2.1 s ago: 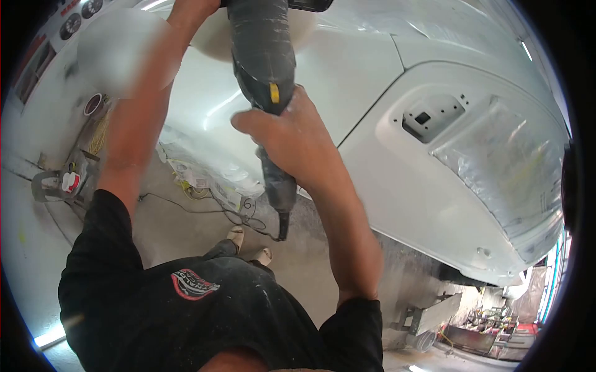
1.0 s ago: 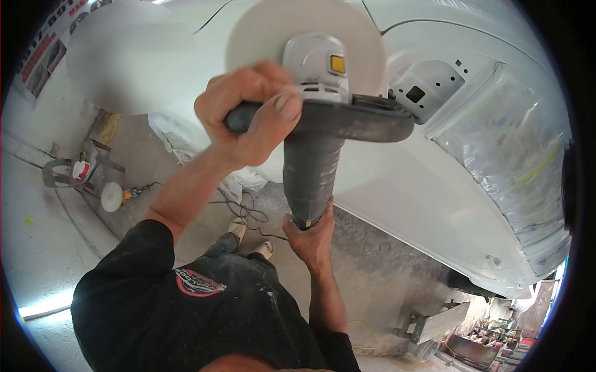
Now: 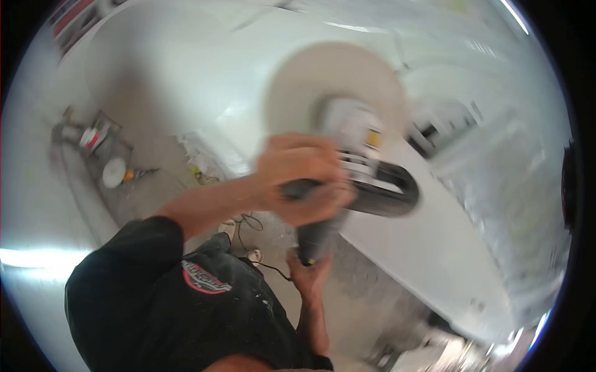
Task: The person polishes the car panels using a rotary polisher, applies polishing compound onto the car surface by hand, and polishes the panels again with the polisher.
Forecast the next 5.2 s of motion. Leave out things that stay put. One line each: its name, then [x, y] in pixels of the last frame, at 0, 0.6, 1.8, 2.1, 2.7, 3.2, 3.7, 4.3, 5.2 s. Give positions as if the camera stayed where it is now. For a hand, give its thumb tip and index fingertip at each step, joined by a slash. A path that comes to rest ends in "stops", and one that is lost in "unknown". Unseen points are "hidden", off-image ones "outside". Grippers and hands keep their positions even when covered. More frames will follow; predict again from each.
dark gray rotary polisher with loop handle and cream pad: [335, 191] [208, 89] outside outside outside outside outside outside outside
left hand: [341, 184]/[338, 182] [178, 48]/[176, 57] outside outside outside outside outside outside outside
right hand: [291, 251]/[310, 241] [208, 176]/[234, 153] [158, 47]/[179, 44] [143, 16]/[153, 17] outside outside outside/[192, 3] [182, 9]/[191, 15] [137, 4]/[145, 6]

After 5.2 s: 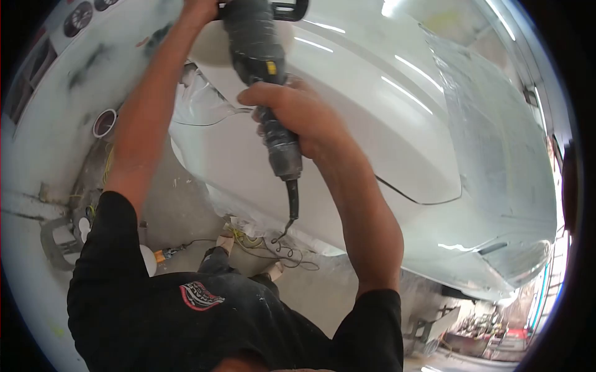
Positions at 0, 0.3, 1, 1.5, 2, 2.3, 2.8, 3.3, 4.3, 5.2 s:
dark gray rotary polisher with loop handle and cream pad: [253, 35] [303, 72] [444, 257] [276, 178] [301, 212] [385, 285] [370, 276] [310, 266] [432, 300] [482, 292]
left hand: outside outside [493, 223]/[478, 220] [252, 136]/[247, 140] [289, 186]/[282, 192] [421, 271]/[417, 273] [397, 270]/[392, 274] [316, 264]/[309, 262] [470, 297]/[467, 296] [522, 269]/[515, 264]
right hand: [244, 97]/[256, 97] [296, 165]/[302, 150] [394, 313]/[406, 294] [271, 270]/[294, 232] [277, 285]/[306, 254] [328, 318]/[343, 303] [324, 319]/[338, 301] [291, 313]/[312, 285] [384, 320]/[388, 312] [451, 331]/[455, 322]

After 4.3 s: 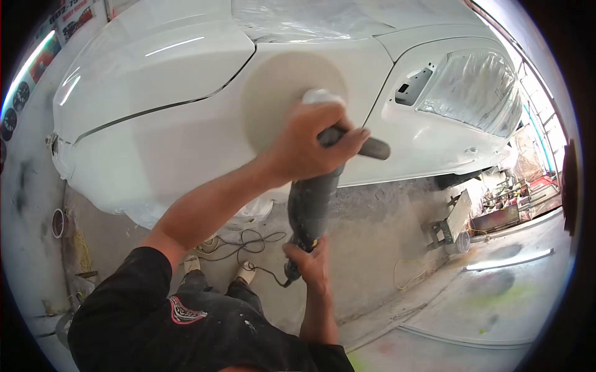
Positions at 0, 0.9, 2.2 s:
dark gray rotary polisher with loop handle and cream pad: [315, 184] [377, 112] [414, 50]
left hand: [357, 135]/[346, 137] [409, 20]/[390, 28] outside
right hand: [286, 247]/[293, 236] [383, 214]/[388, 195] [423, 138]/[430, 130]

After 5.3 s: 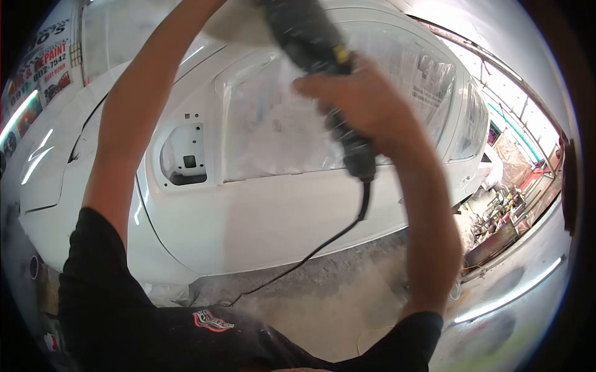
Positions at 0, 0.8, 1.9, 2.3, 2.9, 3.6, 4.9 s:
dark gray rotary polisher with loop handle and cream pad: [298, 23] [390, 40] [142, 191] [114, 205] [241, 157] [153, 272] [100, 265]
left hand: outside outside [74, 127]/[86, 143] [53, 148]/[57, 161] [182, 60]/[180, 82] [112, 264]/[114, 273] [62, 249]/[65, 256]
right hand: [292, 100]/[315, 93] [416, 125]/[416, 124] [246, 277]/[255, 221] [184, 281]/[200, 229] [303, 251]/[312, 210] [219, 323]/[221, 286] [154, 316]/[157, 285]

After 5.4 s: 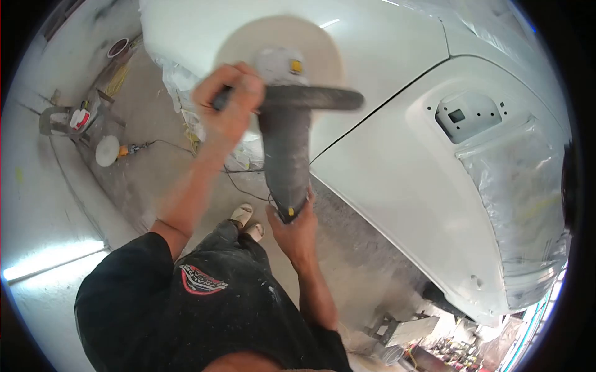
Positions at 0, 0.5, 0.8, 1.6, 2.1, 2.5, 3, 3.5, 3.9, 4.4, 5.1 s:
dark gray rotary polisher with loop handle and cream pad: [285, 126] [338, 176] [258, 94] [213, 38] outside outside [158, 7] [155, 40] [122, 18] [125, 58] [165, 97]
left hand: [255, 77]/[249, 91] [342, 142]/[329, 149] [223, 45]/[221, 56] outside outside outside outside outside/[148, 1] [110, 2]/[108, 7] [113, 32]/[112, 30] [157, 64]/[163, 52]
right hand: [269, 207]/[308, 181] [289, 236]/[320, 224] [241, 186]/[278, 168] [186, 131]/[228, 117] [148, 55]/[179, 37] [123, 30]/[150, 13] [135, 71]/[165, 64] [132, 108]/[158, 108] [107, 70]/[136, 53] [113, 100]/[136, 94] [152, 127]/[169, 133]

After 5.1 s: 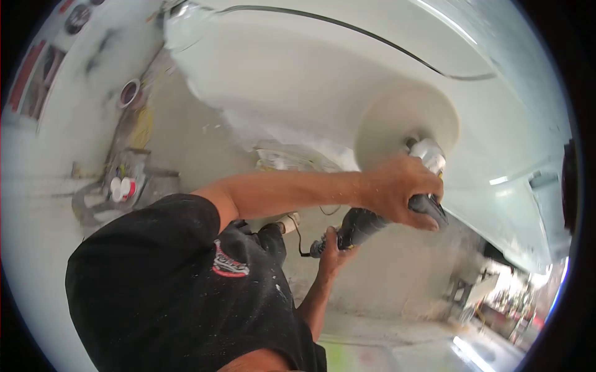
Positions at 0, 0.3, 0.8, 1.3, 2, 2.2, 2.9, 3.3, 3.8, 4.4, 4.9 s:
dark gray rotary polisher with loop handle and cream pad: [377, 216] [297, 173] [183, 119] [239, 163] [204, 147] [214, 158] [294, 193] [191, 140] [146, 149] [155, 189] [166, 181]
left hand: [430, 224]/[428, 203] [282, 150]/[277, 141] [151, 107]/[153, 104] [219, 146]/[214, 140] [170, 130]/[167, 125] [189, 139]/[187, 129] [320, 209]/[318, 191] [173, 128]/[168, 121] [134, 130]/[134, 135] [128, 178]/[131, 184] [135, 171]/[139, 181]
right hand: [326, 229]/[342, 226] [268, 217]/[295, 209] [198, 178]/[221, 160] [220, 203]/[243, 194] [206, 196]/[226, 185] [209, 200]/[230, 189] [255, 217]/[267, 214] [201, 197]/[219, 186] [207, 10]/outside outside outside

